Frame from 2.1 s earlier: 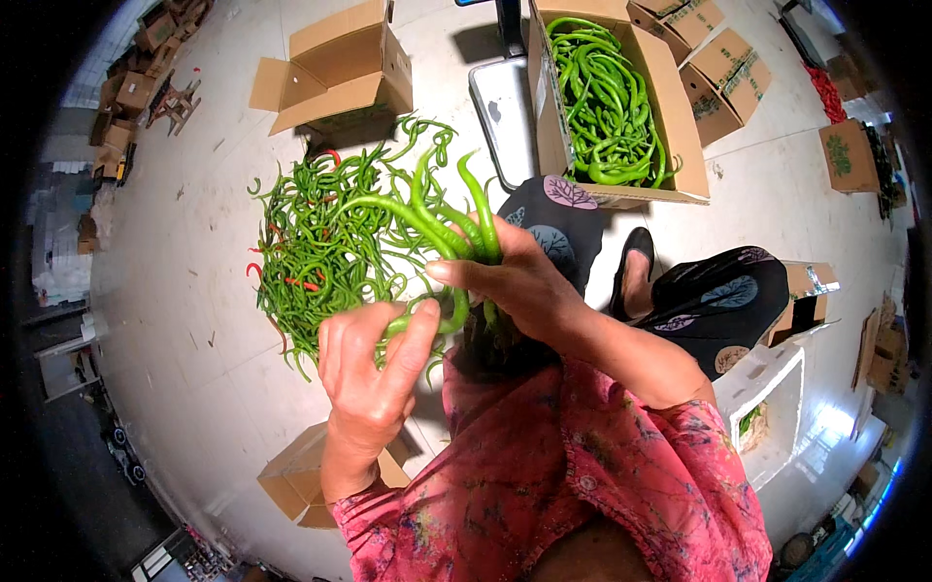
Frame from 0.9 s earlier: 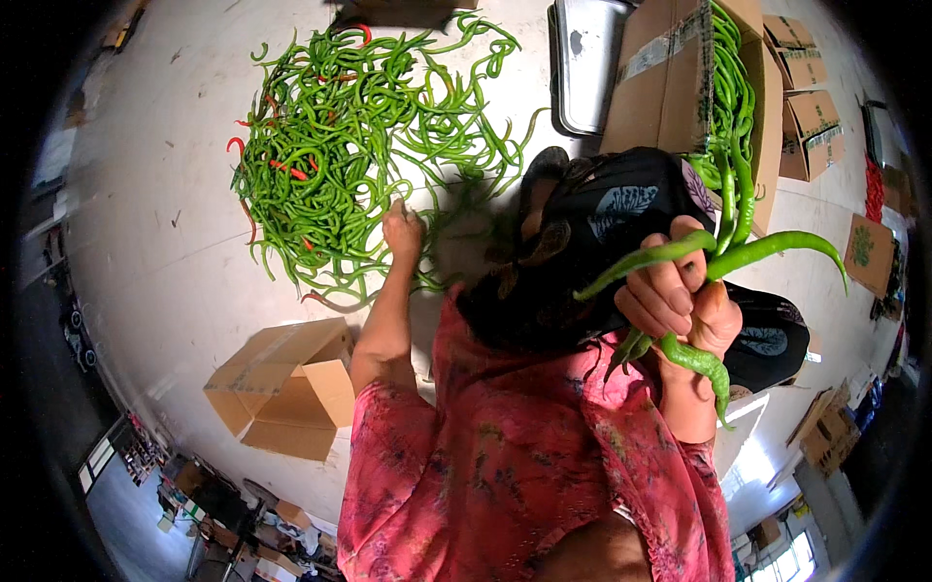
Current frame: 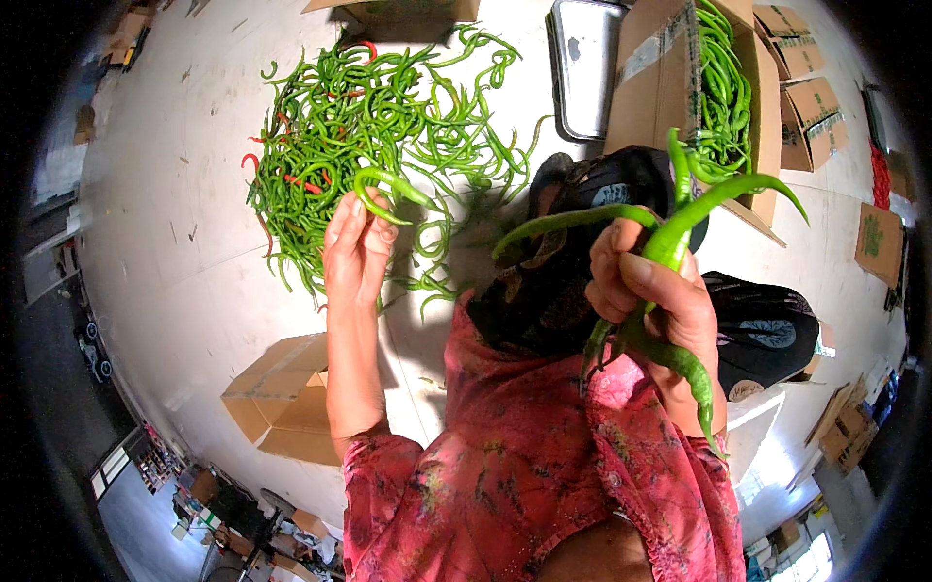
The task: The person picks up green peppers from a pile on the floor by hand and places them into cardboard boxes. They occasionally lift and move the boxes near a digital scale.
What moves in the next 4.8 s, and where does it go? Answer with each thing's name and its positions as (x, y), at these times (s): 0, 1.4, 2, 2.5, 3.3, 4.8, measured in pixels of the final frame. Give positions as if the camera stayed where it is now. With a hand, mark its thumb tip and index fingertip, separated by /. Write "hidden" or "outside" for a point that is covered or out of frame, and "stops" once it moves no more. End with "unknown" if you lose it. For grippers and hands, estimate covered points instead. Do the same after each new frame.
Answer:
bunch of green peppers: (663, 255) (667, 265) (727, 275) (729, 273) (632, 276) (764, 248)
curved green pepper: (382, 182) (618, 212) (692, 224) (698, 223) hidden hidden
curled green pepper: hidden hidden hidden (431, 221) (426, 224) (725, 213)
left hand: (354, 206)/(366, 192) (443, 226)/(449, 225) (442, 248)/(442, 241) (419, 235)/(424, 229) (410, 251)/(419, 218) (453, 205)/(461, 191)
right hand: (632, 264)/(625, 256) (676, 280)/(639, 243) (736, 305)/(703, 267) (734, 288)/(706, 267) (594, 303)/(573, 241) (779, 254)/(759, 205)

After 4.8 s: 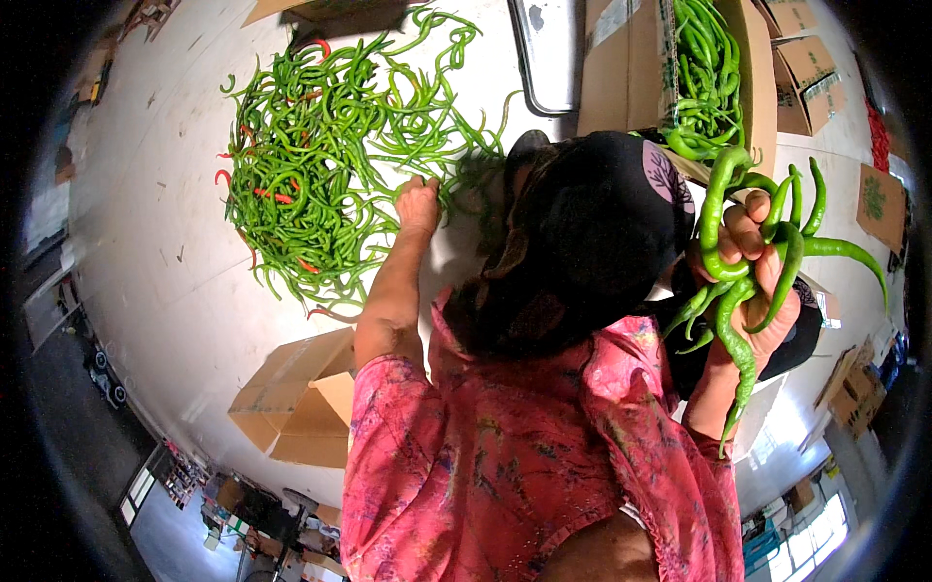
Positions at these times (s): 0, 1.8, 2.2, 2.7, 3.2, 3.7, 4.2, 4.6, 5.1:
bunch of green peppers: (760, 255) (797, 284) (834, 252) (884, 226) (868, 201) (845, 183) (837, 182) (862, 207) (878, 230)
curled green pepper: (712, 211) (765, 230) (809, 178) hidden hidden hidden hidden hidden hidden
small handful of green peppers: hidden (331, 182) (332, 78) (846, 188) (822, 152) (772, 61) (771, 52) (764, 33) (765, 36)
left hand: (428, 195)/(435, 180) (318, 183)/(318, 167) (287, 96)/(335, 62) (874, 162)/(854, 131) (834, 127)/(827, 125) (765, 31)/(769, 44) (779, 100)/(771, 82) (774, 50)/(759, 44) (777, 31)/(767, 31)
right hand: (778, 264)/(756, 201) (821, 282)/(805, 209) (849, 253)/(828, 182) (892, 213)/(877, 152) (870, 178)/(854, 141) (848, 151)/(833, 131) (832, 156)/(821, 132) (863, 177)/(850, 155) (884, 203)/(870, 178)

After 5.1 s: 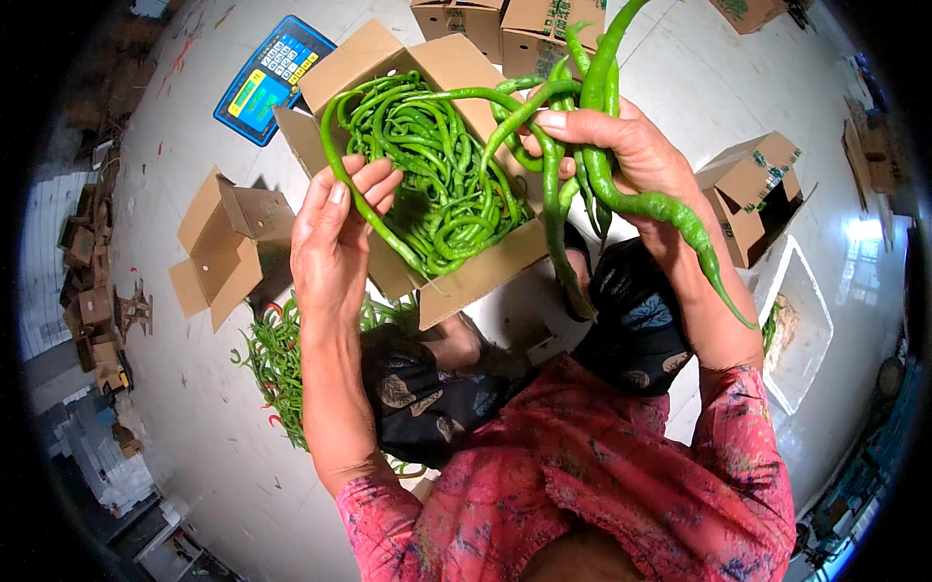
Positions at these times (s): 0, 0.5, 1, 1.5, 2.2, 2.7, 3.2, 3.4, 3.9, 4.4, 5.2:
bunch of green peppers: (590, 131) (567, 143) (576, 134) (525, 164) (555, 144) (530, 162) (498, 178) (505, 174) (510, 189) (504, 176) (476, 208)
left hand: (338, 183)/(359, 160) (394, 186)/(394, 166) (422, 199)/(428, 194) (454, 180)/(458, 152) (358, 162)/(365, 145) (399, 161)/(403, 139) (403, 170)/(392, 151) (437, 194)/(436, 174) (497, 218)/(480, 180) (475, 238)/(467, 211) (450, 233)/(443, 207)
right hand: (546, 114)/(529, 107) (521, 131)/(510, 122) (532, 127)/(516, 120) (496, 202)/(469, 167) (507, 155)/(491, 130) (483, 173)/(476, 149) (478, 189)/(458, 175) (479, 169)/(466, 157) (479, 201)/(466, 165) (497, 181)/(490, 166) (461, 237)/(454, 205)

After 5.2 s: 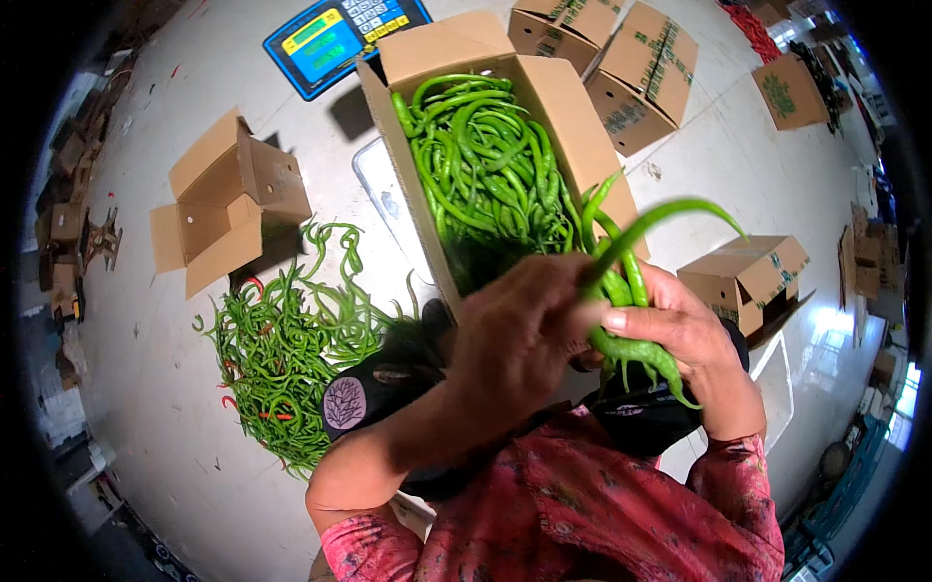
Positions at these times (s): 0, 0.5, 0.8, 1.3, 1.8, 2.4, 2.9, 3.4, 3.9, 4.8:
bunch of green peppers: (623, 291) (713, 247) (745, 238) (743, 255) (705, 258) (672, 239) (700, 221) (689, 222) (659, 222) (695, 222)
left hand: (598, 313)/(585, 276) (508, 204)/(506, 180) (507, 316)/(529, 292) (514, 307)/(531, 273) (622, 285)/(610, 225) (628, 289)/(660, 266) (645, 317)/(674, 296) (636, 365)/(664, 336) (642, 376)/(661, 349) (533, 243)/(533, 213)
right hand: (604, 318)/(580, 269) (696, 239)/(684, 225) (751, 219)/(730, 195) (741, 232)/(722, 228) (711, 287)/(671, 231) (689, 237)/(657, 179) (717, 212)/(694, 201) (703, 224)/(681, 203) (671, 234)/(650, 207) (710, 219)/(687, 193)

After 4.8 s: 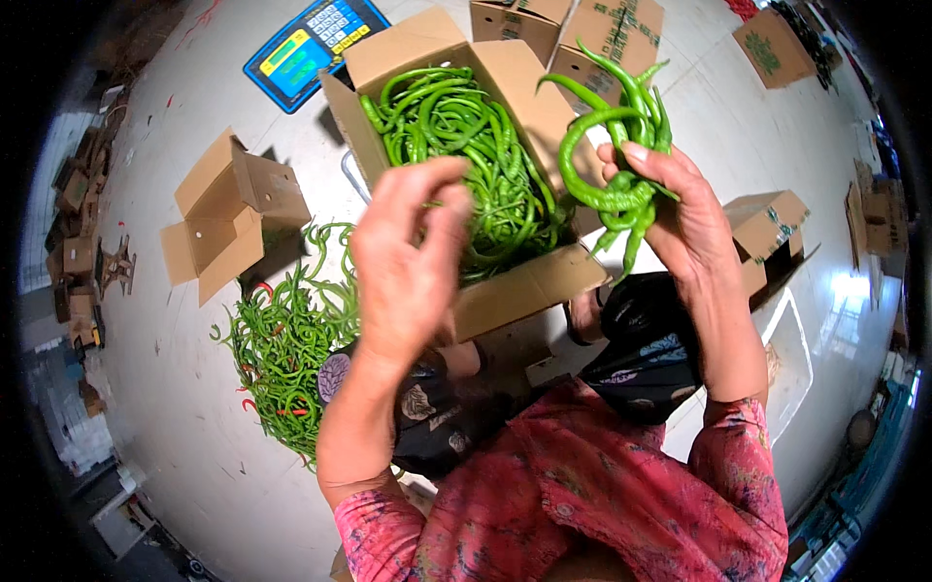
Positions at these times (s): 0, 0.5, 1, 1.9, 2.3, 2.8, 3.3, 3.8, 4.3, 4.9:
bunch of green peppers: (626, 157) (661, 152) (692, 161) (691, 159) (695, 166) (644, 161) (654, 141) (614, 146) (620, 157) (626, 144)
bunch of long green peppers: hidden (457, 117) (454, 121) (432, 116) (410, 112) (469, 100) (443, 140) (414, 145) (476, 137) (415, 129)
left hand: (458, 199)/(456, 173) (501, 159)/(479, 121) (469, 143)/(438, 121) (449, 139)/(412, 130) (421, 125)/(408, 110) (505, 145)/(490, 127) (481, 205)/(468, 160) (462, 211)/(455, 157) (483, 201)/(470, 173) (463, 172)/(460, 160)
right hand: (637, 149)/(615, 132) (674, 137)/(644, 119) (717, 156)/(676, 136) (713, 162)/(666, 139) (712, 160)/(665, 140) (649, 151)/(621, 127) (677, 129)/(660, 119) (636, 131)/(618, 120) (634, 127)/(614, 118) (647, 126)/(629, 116)

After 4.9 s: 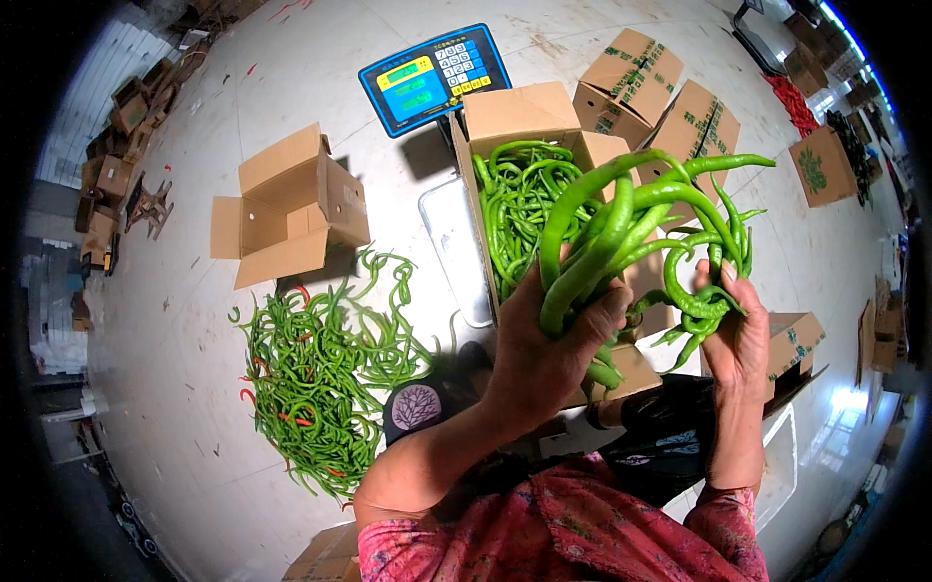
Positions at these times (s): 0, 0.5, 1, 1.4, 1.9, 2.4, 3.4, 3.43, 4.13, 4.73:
bunch of green peppers: (711, 279) (708, 281) (709, 279) (709, 299) (708, 285) (713, 284) (717, 280) (715, 282) (651, 260) (349, 315)
bunch of long green peppers: (600, 247) (615, 253) (602, 235) (645, 278) (616, 245) (657, 305) (659, 300) (658, 289) (598, 248) (332, 304)
left hand: (624, 295)/(610, 276) (626, 304)/(623, 273) (597, 289)/(577, 242) (632, 321)/(624, 281) (618, 291)/(603, 254) (658, 342)/(647, 301) (646, 323)/(650, 285) (649, 319)/(647, 281) (654, 284)/(641, 246) (346, 301)/(342, 291)
right hand: (732, 270)/(718, 256) (728, 270)/(716, 255) (730, 272)/(717, 257) (729, 269)/(717, 250) (728, 271)/(715, 257) (730, 271)/(720, 259) (735, 282)/(723, 257) (735, 281)/(724, 256) (638, 352)/(665, 254) (704, 324)/(690, 297)

